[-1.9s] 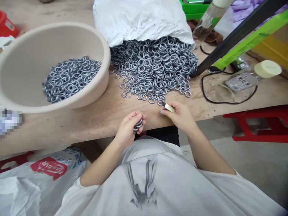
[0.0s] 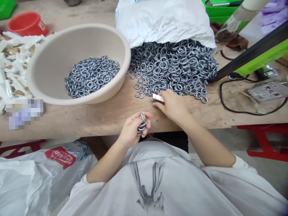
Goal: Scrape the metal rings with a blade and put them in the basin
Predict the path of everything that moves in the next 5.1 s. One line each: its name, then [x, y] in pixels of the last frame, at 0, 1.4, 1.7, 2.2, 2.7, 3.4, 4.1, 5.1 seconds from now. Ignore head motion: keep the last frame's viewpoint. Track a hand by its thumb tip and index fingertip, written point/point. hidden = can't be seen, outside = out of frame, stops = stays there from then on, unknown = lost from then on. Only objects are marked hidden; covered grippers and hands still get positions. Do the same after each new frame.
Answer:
small blade with cream handle: [158, 98] [161, 101] [151, 99] [159, 106] [152, 119] [146, 97] [154, 103] [153, 99]
bunch of metal rings: [142, 125] [149, 125] [136, 123] [147, 119] [147, 122] [137, 125] [145, 117] [142, 132]
left hand: [148, 117]/[150, 118] [154, 114]/[149, 124] [140, 114]/[142, 112] [149, 108]/[149, 120] [151, 109]/[147, 121] [141, 113]/[141, 125] [146, 111]/[146, 118] [147, 116]/[144, 129]
right hand: [155, 102]/[158, 98] [157, 102]/[161, 111] [151, 100]/[153, 99] [151, 107]/[153, 115] [148, 121]/[156, 127] [139, 103]/[142, 104] [147, 107]/[149, 113] [151, 101]/[155, 110]

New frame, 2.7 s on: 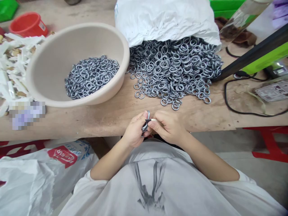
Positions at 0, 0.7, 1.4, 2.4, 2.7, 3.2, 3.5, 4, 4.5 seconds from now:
small blade with cream handle: [152, 121] [146, 98] [153, 105] [153, 100] [141, 93] [152, 99] [154, 113] [152, 119] [140, 87]
bunch of metal rings: [146, 124] [136, 126] [144, 118] [141, 134] [130, 130] [133, 125] [147, 128] [145, 127] [136, 129]
left hand: [150, 111]/[147, 123] [140, 115]/[141, 127] [146, 113]/[146, 120] [146, 118]/[143, 131] [135, 115]/[135, 127] [132, 108]/[141, 119] [152, 114]/[152, 120] [151, 115]/[148, 121] [141, 119]/[144, 118]
right hand: [148, 123]/[156, 128] [138, 104]/[142, 105] [145, 109]/[149, 115] [150, 102]/[155, 111] [133, 100]/[137, 101] [142, 100]/[142, 107] [145, 115]/[145, 113] [148, 122]/[154, 128] [139, 92]/[141, 88]

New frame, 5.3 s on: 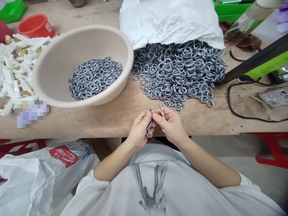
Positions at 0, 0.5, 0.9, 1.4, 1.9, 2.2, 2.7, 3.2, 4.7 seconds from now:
small blade with cream handle: [162, 112] [158, 115] [160, 106] [160, 93] [161, 106] [161, 111] [162, 111] [154, 119] [151, 120]
bunch of metal rings: [149, 125] [148, 125] [152, 135] hidden hidden hidden hidden hidden hidden
bunch of metal rings: hidden hidden hidden hidden [154, 109] [154, 113] [155, 119] [152, 115] [148, 116]
left hand: [154, 111]/[152, 118] [156, 112]/[151, 120] [160, 122]/[156, 131] [86, 66]/[97, 63] [152, 107]/[157, 120] [153, 109]/[156, 124] [159, 114]/[155, 124] [155, 118]/[151, 123] [151, 113]/[148, 121]
right hand: [151, 115]/[155, 118] [157, 115]/[159, 122] [158, 109]/[166, 118] [156, 97]/[159, 93] [152, 106]/[155, 114] [151, 111]/[154, 122] [153, 109]/[150, 116] [150, 123]/[158, 127] [147, 124]/[159, 130]

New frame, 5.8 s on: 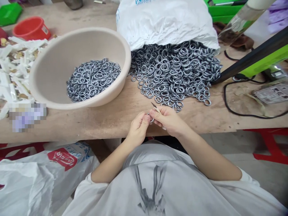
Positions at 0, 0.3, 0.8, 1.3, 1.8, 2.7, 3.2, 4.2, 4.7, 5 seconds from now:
small blade with cream handle: [156, 108] [159, 106] [151, 120] [149, 93] [155, 111] [153, 98] [152, 103] [157, 108] [150, 119] [150, 94]
bunch of metal rings: [149, 118] [149, 118] [147, 120] [137, 123] [146, 122] [144, 126] [136, 123] [146, 126] [145, 126] [114, 117]
left hand: [149, 115]/[148, 122] [151, 112]/[148, 124] [149, 114]/[146, 124] [140, 115]/[142, 114] [147, 111]/[147, 121] [145, 116]/[145, 128] [136, 108]/[141, 116] [151, 112]/[149, 124] [149, 111]/[147, 126] [111, 95]/[118, 112]
right hand: [149, 110]/[153, 120] [150, 111]/[153, 113] [147, 121]/[159, 128] [149, 95]/[151, 95] [145, 111]/[150, 113] [149, 101]/[153, 105] [144, 106]/[146, 111] [148, 114]/[150, 114] [148, 119]/[157, 124] [146, 97]/[149, 95]

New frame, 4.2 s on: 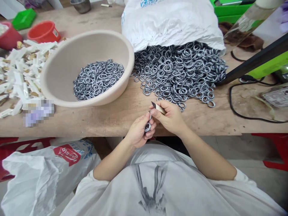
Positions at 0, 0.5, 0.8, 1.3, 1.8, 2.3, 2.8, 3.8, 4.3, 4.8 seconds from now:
small blade with cream handle: [158, 108] [151, 119] [153, 94] [151, 88] [159, 109] [155, 116] [151, 117] [149, 119] [155, 117] [169, 105]
bunch of metal rings: [148, 125] [146, 126] [116, 115] hidden hidden hidden hidden hidden hidden hidden
bunch of metal rings: hidden hidden hidden hidden [151, 112] [146, 111] [148, 112] [147, 108] [143, 110] [140, 106]
left hand: [153, 112]/[151, 123] [150, 110]/[148, 125] [114, 93]/[120, 110] [109, 85]/[108, 81] [152, 111]/[157, 105] [148, 105]/[147, 116] [150, 108]/[147, 118] [145, 107]/[148, 107] [143, 107]/[145, 109] [139, 109]/[141, 107]
right hand: [149, 113]/[152, 114] [149, 118]/[159, 123] [148, 97]/[152, 95] [151, 90]/[154, 91] [151, 106]/[154, 109] [149, 118]/[153, 118] [147, 120]/[155, 122] [148, 115]/[143, 115] [146, 115]/[146, 113] [155, 107]/[161, 112]

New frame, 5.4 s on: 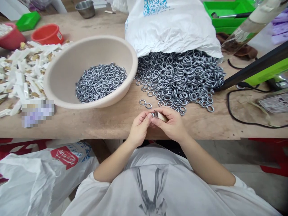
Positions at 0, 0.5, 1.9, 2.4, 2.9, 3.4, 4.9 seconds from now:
small blade with cream handle: [160, 116] [153, 121] [157, 114] [152, 122] [153, 103] [153, 107] [160, 129]
bunch of metal rings: [152, 116] [148, 118] [148, 119] [148, 120] [139, 125] [144, 122] [129, 122]
single metal ring: [143, 102] [143, 102] [148, 114] [148, 116] [141, 121] hidden hidden
single metal ring: [148, 106] [148, 106] [148, 106] [148, 106] [147, 105] [144, 113] hidden
left hand: [152, 113]/[153, 117] [150, 111]/[148, 121] [148, 115]/[149, 124] [148, 113]/[144, 127] [142, 118]/[143, 131] [142, 112]/[146, 118] [134, 114]/[135, 110]
right hand: [150, 117]/[151, 112] [149, 124]/[159, 128] [147, 114]/[149, 115] [149, 125]/[160, 129] [148, 106]/[151, 105] [143, 108]/[147, 114] [155, 134]/[159, 130]

